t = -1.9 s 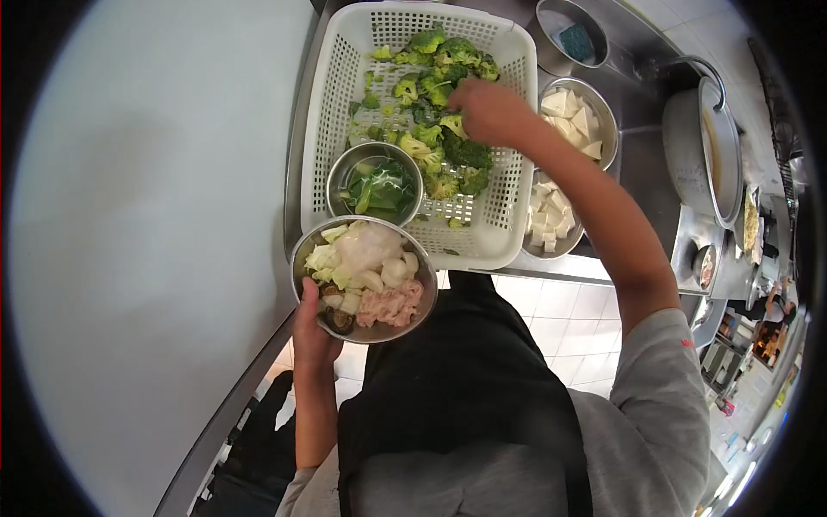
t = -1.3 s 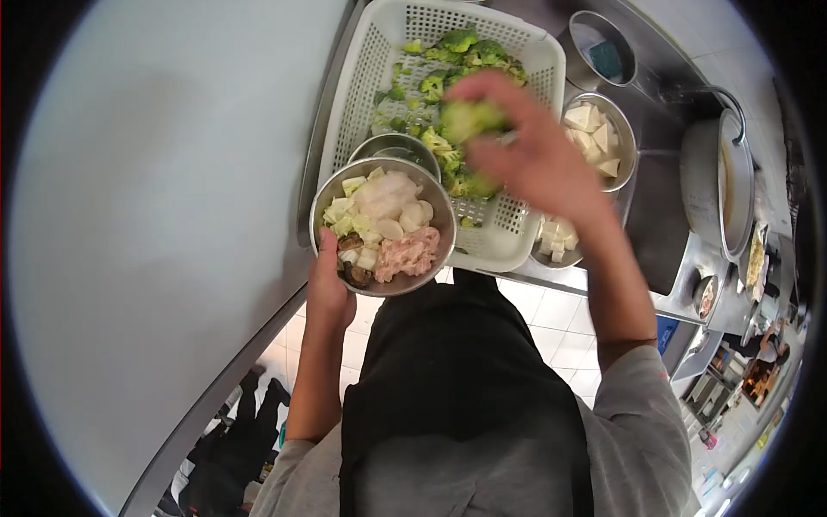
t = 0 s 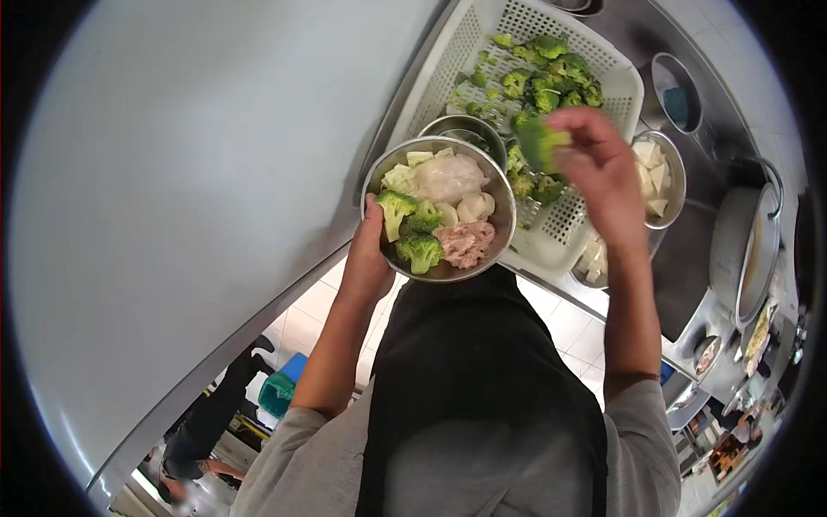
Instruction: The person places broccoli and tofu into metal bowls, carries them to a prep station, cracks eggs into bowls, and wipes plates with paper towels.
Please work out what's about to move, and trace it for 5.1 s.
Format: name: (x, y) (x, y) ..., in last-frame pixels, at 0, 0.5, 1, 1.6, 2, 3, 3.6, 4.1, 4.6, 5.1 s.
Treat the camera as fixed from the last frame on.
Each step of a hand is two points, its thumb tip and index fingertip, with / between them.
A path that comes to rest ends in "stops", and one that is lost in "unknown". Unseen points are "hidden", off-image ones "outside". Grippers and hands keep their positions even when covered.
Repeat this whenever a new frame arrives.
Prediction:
metal bowl of meat and vegetables: (438, 209) (414, 228) (433, 213) (439, 210) (423, 231) (421, 234) (423, 238) (427, 237) (425, 231) (461, 216)
bunch of broccoli florets: (412, 234) (387, 250) (410, 238) (405, 231) (394, 258) (391, 259) (393, 263) (395, 262) (391, 257) (422, 236)
broccoli floret: (540, 141) (380, 198) (403, 183) (416, 182) (395, 197) (392, 199) (396, 204) (400, 203) (397, 195) (437, 172)
dark green broccoli floret: hidden hidden (571, 108) (432, 220) (410, 238) (404, 243) (409, 246) (415, 245) (412, 236) (445, 216)
handful of broccoli florets: hidden hidden hidden hidden hidden (605, 80) (536, 46) (564, 56) (604, 75) (654, 339)
left hand: (371, 200)/(399, 184) (342, 223)/(373, 202) (368, 208)/(391, 189) (385, 210)/(412, 190) (356, 217)/(386, 199) (353, 221)/(383, 202) (355, 221)/(391, 207) (359, 217)/(398, 207) (362, 216)/(390, 198) (386, 196)/(428, 178)
right hand: (558, 150)/(549, 121) (542, 124)/(539, 108) (571, 114)/(571, 94) (426, 265)/(421, 221) (533, 121)/(538, 108) (588, 95)/(595, 80) (526, 68)/(518, 50) (513, 95)/(501, 70) (552, 65)/(558, 37) (659, 332)/(669, 296)

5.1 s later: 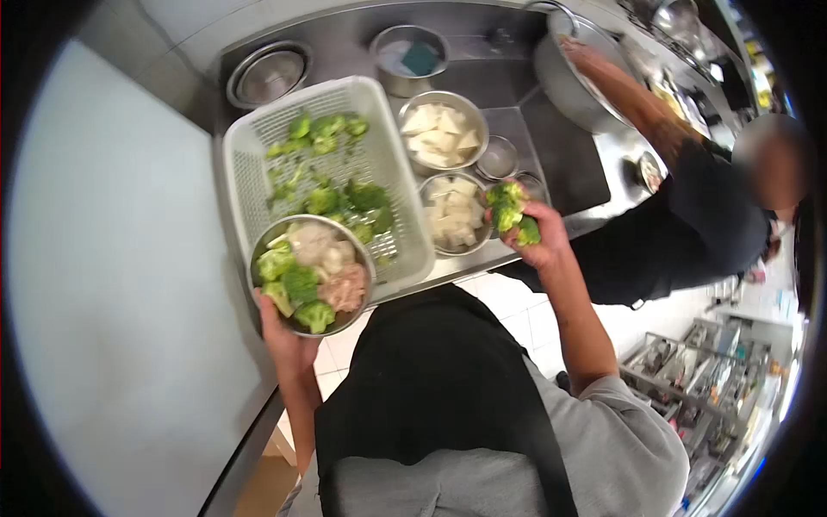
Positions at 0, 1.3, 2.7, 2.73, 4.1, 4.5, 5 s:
metal bowl of meat and vegetables: (310, 275) (316, 262) (338, 282) (338, 283) (363, 230) (379, 199) (353, 222)
bunch of broccoli florets: (298, 305) hidden (323, 311) (324, 311) (352, 258) (365, 225) (338, 253)
broccoli floret: (275, 262) hidden (300, 267) (301, 268) (331, 216) (350, 182) (318, 211)
dark green broccoli floret: (301, 283) hidden (327, 295) (327, 295) (358, 237) (374, 201) (343, 229)
handful of broccoli florets: (512, 212) (635, 153) (648, 167) stops
handful of tofu pieces: hidden hidden (412, 123) (412, 124) (435, 102) (389, 122) (354, 193)
left hand: (257, 296)/(277, 270) (301, 244)/(305, 251) (280, 295)/(294, 273) (280, 297)/(294, 275) (308, 242)/(329, 227) (324, 202)/(352, 191) (300, 234)/(310, 219)
right hand: (520, 205)/(505, 177) (650, 147)/(660, 159) (427, 124)/(409, 109) (426, 126)/(407, 112) (446, 87)/(428, 89) (390, 133)/(376, 117) (445, 94)/(433, 86)

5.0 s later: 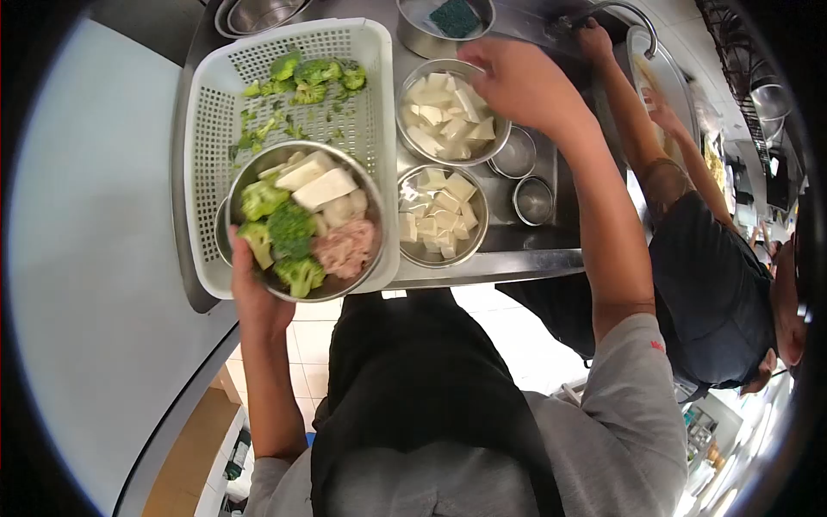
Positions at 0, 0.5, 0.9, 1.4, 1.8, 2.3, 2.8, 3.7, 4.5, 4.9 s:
metal bowl of meat and vegetables: (306, 221) (298, 244) (297, 248) (303, 257) (323, 257) (301, 228) (452, 267) (678, 300) (711, 352) (709, 356)
second metal bowl of meat and vegetables: (670, 229) (670, 229) (670, 229) (670, 229) (670, 229) (670, 229) (670, 229) (659, 234) (661, 400) (681, 396)
bunch of broccoli florets: (280, 260) (276, 284) (275, 287) (282, 297) (303, 298) (277, 266) (410, 302) (672, 309) (710, 345) (709, 350)
broccoli floret: (264, 200) (255, 224) (256, 227) (259, 239) (278, 240) (259, 200) (461, 226) (696, 284) (716, 342) (714, 348)
dark green broccoli floret: (292, 229) (285, 255) (284, 259) (287, 270) (308, 271) (281, 239) (442, 277) (682, 302) (713, 350) (711, 354)
handful of broccoli florets: (673, 225) (673, 225) (673, 225) (673, 225) (673, 225) (673, 225) (673, 225) (665, 228) (665, 397) (685, 393)
handful of tofu pieces: (315, 181) (308, 207) (307, 212) (307, 220) (327, 220) (310, 193) (485, 228) (686, 289) (712, 355) (710, 359)
handful of tofu slices: hidden hidden (441, 95) (492, 88) (496, 97) (502, 111) (640, 273) (656, 245) (660, 402) (680, 397)
left hand: (233, 235)/(255, 206) (228, 262)/(246, 228) (229, 265)/(248, 229) (234, 275)/(251, 240) (254, 281)/(270, 243) (230, 238)/(257, 208) (417, 267)/(447, 225) (694, 287)/(686, 280) (719, 336)/(711, 338) (717, 342)/(709, 345)
right hand: (481, 75)/(466, 57) (468, 135)/(448, 102) (459, 113)/(454, 91) (471, 70)/(465, 69) (475, 135)/(474, 129) (521, 85)/(487, 84) (663, 273)/(658, 267) (677, 262)/(671, 262) (658, 414)/(657, 412) (679, 408)/(679, 408)

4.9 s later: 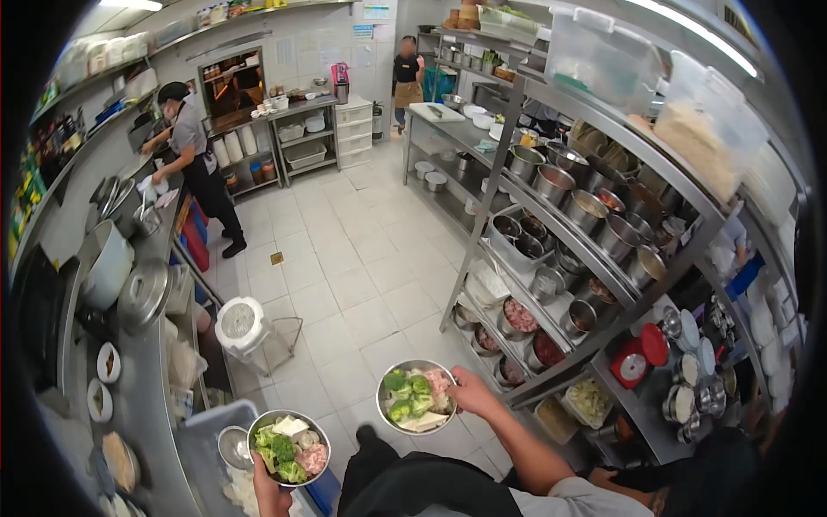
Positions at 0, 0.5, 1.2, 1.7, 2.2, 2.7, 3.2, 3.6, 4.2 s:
metal bowl of meat and vegetables: (288, 448) (333, 240) (382, 157) (434, 140) (455, 125) (458, 127) (467, 125) stops
second metal bowl of meat and vegetables: (417, 397) (417, 259) (430, 154) (476, 153) (482, 142) (484, 138) stops
bunch of broccoli florets: (280, 467) (320, 250) (374, 161) (425, 139) (450, 127) (453, 127) (462, 122) stops
broccoli floret: (265, 438) (317, 232) (371, 153) (428, 137) (449, 122) (453, 125) (464, 121) stops
dark green broccoli floret: (282, 448) (328, 238) (379, 156) (432, 139) (454, 124) (457, 126) (466, 123) stops
handful of broccoli florets: (407, 393) (411, 252) (428, 149) (474, 149) (481, 139) (483, 136) stops
handful of tofu pieces: (292, 425) (341, 226) (386, 151) (441, 140) (460, 124) (462, 126) (472, 126) stops
handful of tofu slices: (421, 421) (415, 272) (425, 159) (469, 153) (477, 144) (477, 136) stops
left hand: (251, 451)/(272, 441) (305, 236)/(319, 242) (363, 155)/(372, 163) (422, 133)/(428, 142) (443, 119)/(449, 127) (449, 122)/(450, 129) (456, 114)/(452, 118) (483, 113)/(486, 112) (495, 123)/(498, 122)
right hand: (449, 390)/(447, 386) (439, 255)/(438, 256) (443, 153)/(443, 155) (485, 154)/(486, 154) (489, 144)/(490, 144) (489, 139)/(491, 141) (486, 136)/(486, 141) (485, 133)/(486, 138) (465, 131)/(465, 134)

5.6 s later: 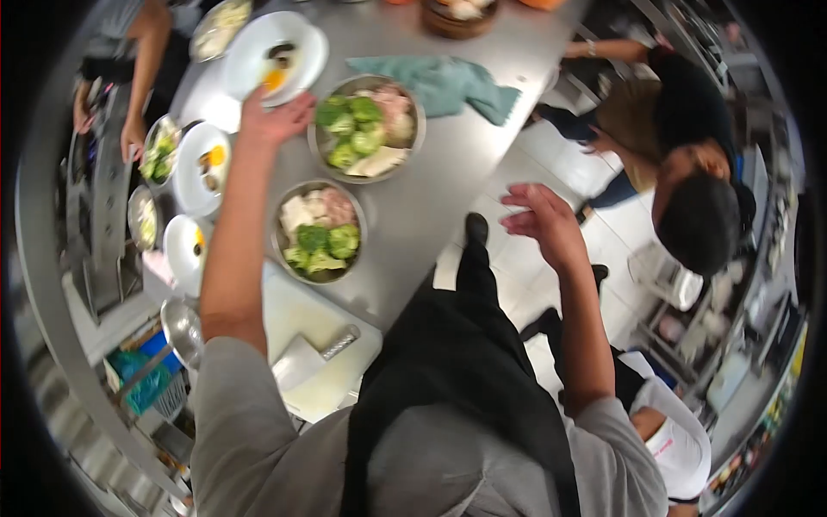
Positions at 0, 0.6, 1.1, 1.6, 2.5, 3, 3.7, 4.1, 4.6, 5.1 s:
teal cloth: (446, 85) (464, 89) (551, 180) (560, 166) (462, 103) (502, 37) (497, 52) stops
left hand: (263, 84)/(296, 95) (453, 68)/(438, 41) (599, 186)/(598, 154) (569, 130)/(591, 137) (374, 101)/(395, 96) (508, 61)/(500, 73) (496, 169)/(502, 190) (460, 199)/(468, 218) (494, 144)/(494, 147) (500, 126)/(499, 128)
right hand: (533, 186)/(513, 191) (559, 165)/(525, 169) (576, 175)/(560, 168) (618, 165)/(600, 172) (434, 125)/(443, 118) (490, 63)/(487, 40) (560, 144)/(559, 146) (517, 98)/(517, 98) (541, 58)/(544, 53) (555, 67)/(557, 60)

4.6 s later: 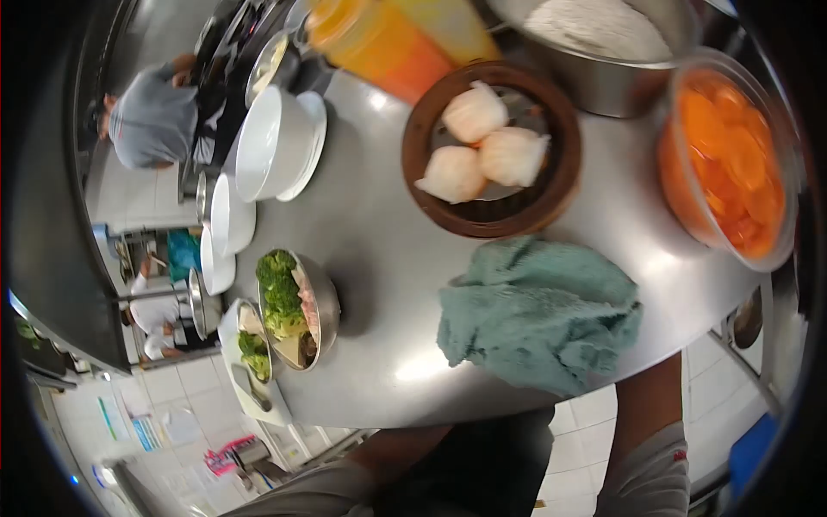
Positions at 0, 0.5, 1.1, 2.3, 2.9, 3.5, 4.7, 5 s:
second metal bowl of meat and vegetables: (297, 310) (297, 310) (297, 310) (297, 310) (297, 310) (297, 310) (205, 345) (201, 347)
handful of broccoli florets: (279, 288) (279, 288) (279, 288) (279, 288) (279, 288) (279, 288) (199, 341) (197, 345)
empty white bowl: hidden hidden hidden (327, 414) (321, 442) (393, 407) (267, 349) (267, 349)
empty white bowl: hidden hidden hidden (312, 441) (306, 396) (286, 380) stops
left hand: (523, 355)/(530, 352) (559, 330)/(563, 325) (573, 330)/(573, 320) (315, 470)/(331, 446) (291, 420)/(297, 400) (223, 328)/(210, 298) (201, 370)/(206, 352) (198, 369)/(205, 358)
right hand: (675, 272)/(687, 262) (685, 295)/(697, 282) (687, 292)/(699, 278) (323, 443)/(307, 423) (306, 485)/(292, 480) (411, 465)/(427, 470) (197, 414)/(180, 388) (205, 408)/(189, 384)

